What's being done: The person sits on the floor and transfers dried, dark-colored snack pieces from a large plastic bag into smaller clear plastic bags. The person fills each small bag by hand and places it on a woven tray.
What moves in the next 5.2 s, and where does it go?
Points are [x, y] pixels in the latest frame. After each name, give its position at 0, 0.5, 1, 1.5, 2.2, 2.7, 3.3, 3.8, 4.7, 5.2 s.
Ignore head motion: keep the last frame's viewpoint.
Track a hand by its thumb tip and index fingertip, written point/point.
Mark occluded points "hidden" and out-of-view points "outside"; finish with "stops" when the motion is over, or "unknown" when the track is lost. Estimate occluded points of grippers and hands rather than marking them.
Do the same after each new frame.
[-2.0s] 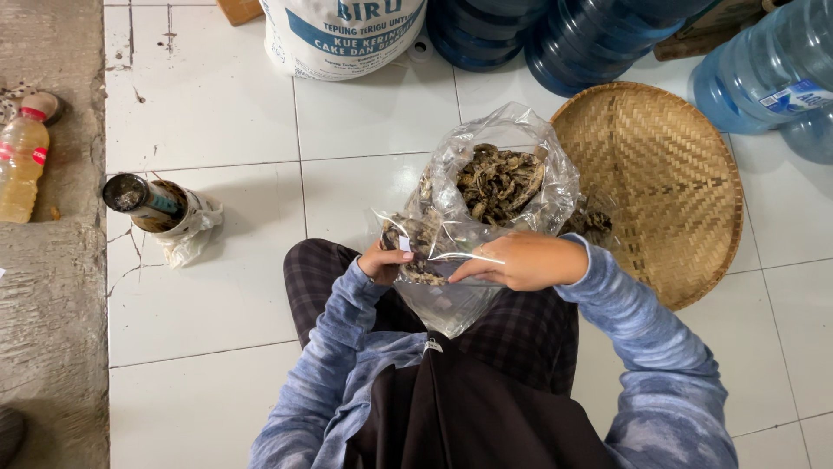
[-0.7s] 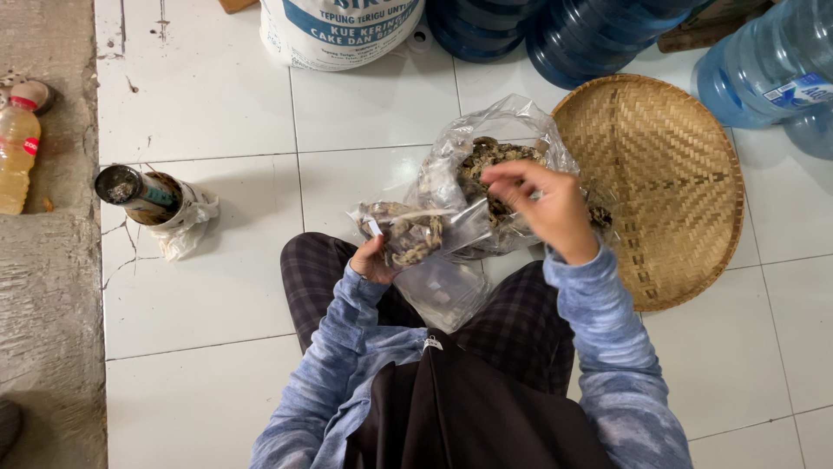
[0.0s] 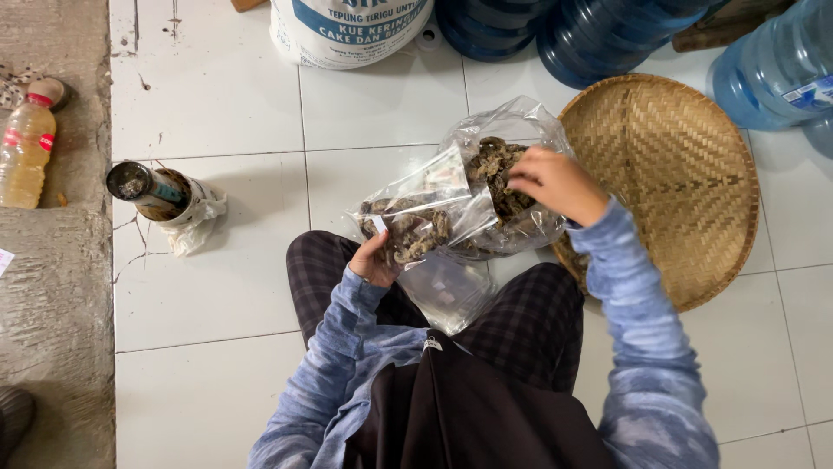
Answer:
small clear plastic bag of dried snacks: [411, 221] [432, 236] [435, 245] [436, 253] [410, 222] [406, 216] [410, 219] [424, 233] [424, 235] [384, 218]
handful of dried snack pieces: hidden hidden hidden hidden hidden [503, 165] [543, 146] [497, 192] hidden hidden
left hand: [383, 231]/[399, 222] [393, 238]/[401, 226] [412, 252]/[413, 231] [418, 257]/[420, 233] [380, 231]/[400, 218] [378, 227]/[395, 212] [387, 229]/[399, 211] [402, 237]/[413, 217] [393, 247]/[421, 235] [365, 237]/[394, 224]
right hand: [510, 185]/[511, 175] [496, 209]/[492, 190] [486, 233]/[491, 227] [479, 237]/[476, 223] [505, 160]/[501, 140] [498, 174]/[503, 160] [515, 143]/[525, 132] [458, 202]/[480, 195] [534, 179]/[529, 171] [534, 227]/[525, 226]

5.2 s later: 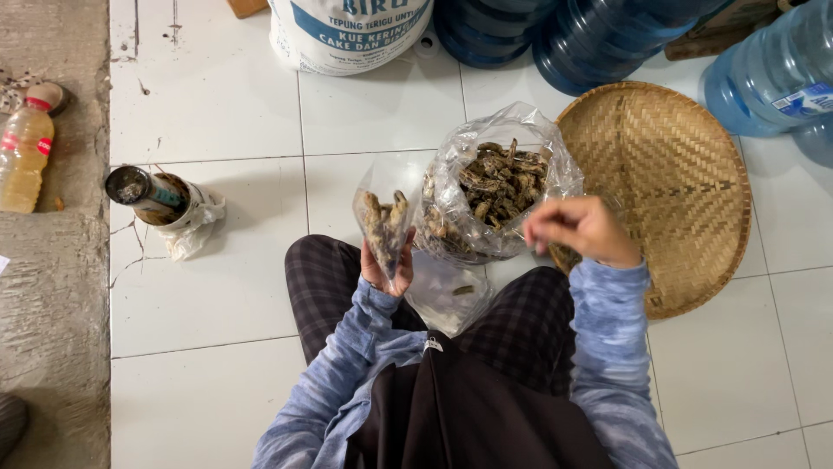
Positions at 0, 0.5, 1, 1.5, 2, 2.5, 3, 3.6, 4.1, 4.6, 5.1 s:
small clear plastic bag of dried snacks: [385, 221] [424, 235] [397, 238] [420, 249] [418, 240] [412, 245] [424, 250] [435, 252] [430, 260] [443, 261] [411, 237]
left hand: [367, 241]/[396, 228] [393, 247]/[421, 238] [368, 245]/[397, 230] [378, 255]/[409, 227] [391, 251]/[394, 223] [374, 253]/[377, 210] [384, 253]/[391, 213] [409, 264]/[415, 222] [406, 268]/[420, 242] [404, 257]/[412, 244] [362, 241]/[388, 217]
right hand: [535, 232]/[526, 231] [440, 324]/[424, 307] [459, 291]/[450, 282] [520, 207]/[515, 194] [488, 195]/[495, 181] [541, 220]/[526, 212] [518, 231]/[507, 221] [482, 230]/[483, 225] [477, 247]/[466, 234] [493, 284]/[482, 274] [499, 196]/[518, 202]

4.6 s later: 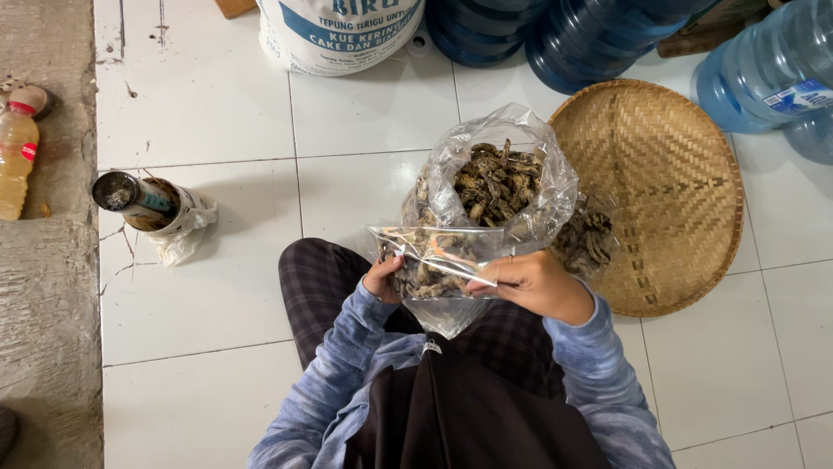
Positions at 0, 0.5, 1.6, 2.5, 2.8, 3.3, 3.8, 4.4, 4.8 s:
small clear plastic bag of dried snacks: [437, 262] [406, 238] [395, 237] [396, 236] [398, 237] [399, 235] [401, 237] [405, 245] [408, 243]
left hand: [399, 258]/[407, 244] [356, 242]/[381, 218] [350, 241]/[367, 215] [353, 246]/[370, 223] [355, 246]/[372, 234] [356, 243]/[371, 234] [359, 245]/[373, 235] [369, 249]/[383, 223] [368, 246]/[381, 232]
right hand: [488, 284]/[477, 274] [493, 195]/[512, 201] [518, 179]/[522, 165] [485, 197]/[483, 187] [477, 205]/[480, 194] [534, 165]/[545, 154] [517, 188]/[517, 191] [535, 173]/[535, 171] [542, 162]/[544, 151]

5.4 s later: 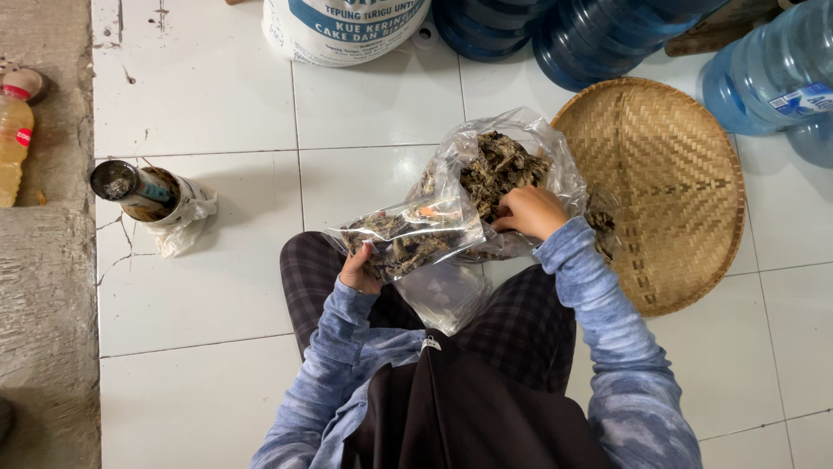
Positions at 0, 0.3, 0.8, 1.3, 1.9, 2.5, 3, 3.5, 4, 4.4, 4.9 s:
small clear plastic bag of dried snacks: [406, 241] [406, 241] [416, 241] [429, 251] [451, 268] [639, 206] [575, 230] [567, 229] stops
left hand: [368, 243]/[379, 220] [365, 245]/[375, 222] [378, 246]/[390, 218] [389, 251]/[396, 236] [420, 249]/[450, 254] [439, 238]/[463, 229] [444, 273]/[428, 247] [432, 235]/[409, 219] [428, 249]/[427, 244] [451, 281]/[450, 278] [441, 286]/[444, 273]
right hand: [494, 228]/[505, 217] [509, 199]/[512, 197] [482, 217]/[485, 210] [464, 230]/[456, 221] [515, 281]/[517, 270] [752, 195]/[757, 188] [550, 199]/[551, 188] [538, 216]/[548, 199] [534, 252]/[550, 239] [485, 288]/[489, 278] [482, 285]/[487, 282]

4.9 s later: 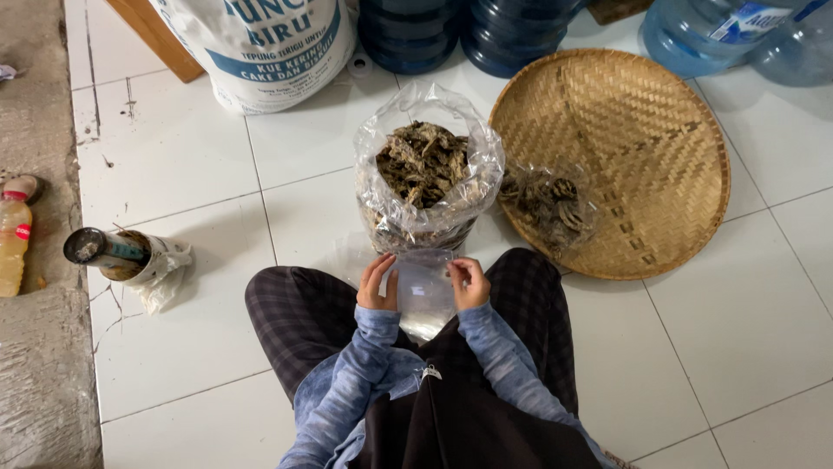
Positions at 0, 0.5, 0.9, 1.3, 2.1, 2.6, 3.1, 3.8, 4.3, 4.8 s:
small empty clear plastic bag: [423, 289] [426, 294] [428, 293] [427, 293] [430, 292] [434, 296] [429, 300] [436, 303] [427, 305] [414, 287]
left hand: [395, 270]/[393, 255] [408, 275]/[412, 275] [428, 279]/[425, 280] [429, 273]/[431, 278] [420, 273]/[421, 264] [425, 287]/[418, 285] [424, 294]/[421, 291] [432, 294]/[435, 286] [423, 295]/[410, 289] [429, 295]/[433, 304]
right hand: [448, 266]/[453, 261] [451, 262]/[453, 257] [446, 263]/[448, 257] [449, 260]/[450, 256] [440, 262]/[439, 252] [439, 275]/[446, 257] [440, 297]/[442, 283] [447, 283]/[449, 273] [454, 288]/[455, 279] [443, 311]/[440, 300]

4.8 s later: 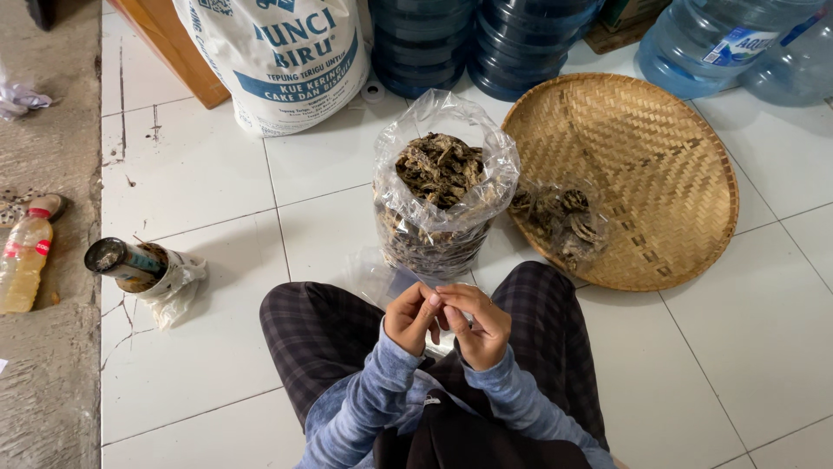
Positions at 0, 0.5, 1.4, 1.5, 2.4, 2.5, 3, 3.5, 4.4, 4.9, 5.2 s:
small empty clear plastic bag: [419, 289] [415, 281] [418, 283] [418, 283] [410, 275] [405, 273] [368, 286] [409, 253] [360, 260] [389, 264] [389, 252]
left hand: [434, 297]/[438, 307] [433, 294]/[439, 306] [433, 298]/[438, 309] [432, 299]/[437, 310] [430, 301]/[437, 311] [431, 300]/[437, 309] [444, 308]/[435, 305] [457, 322]/[452, 311] [386, 255]/[391, 240] [382, 232]/[388, 225] [374, 222]/[380, 214]
right hand: [449, 307]/[445, 296] [457, 309]/[447, 299] [449, 312]/[445, 305] [447, 314]/[444, 307] [446, 315]/[442, 308] [444, 314]/[442, 307] [444, 300]/[433, 281] [382, 246]/[395, 191] [410, 282]/[391, 252] [436, 160]/[430, 150] [412, 232]/[399, 178]

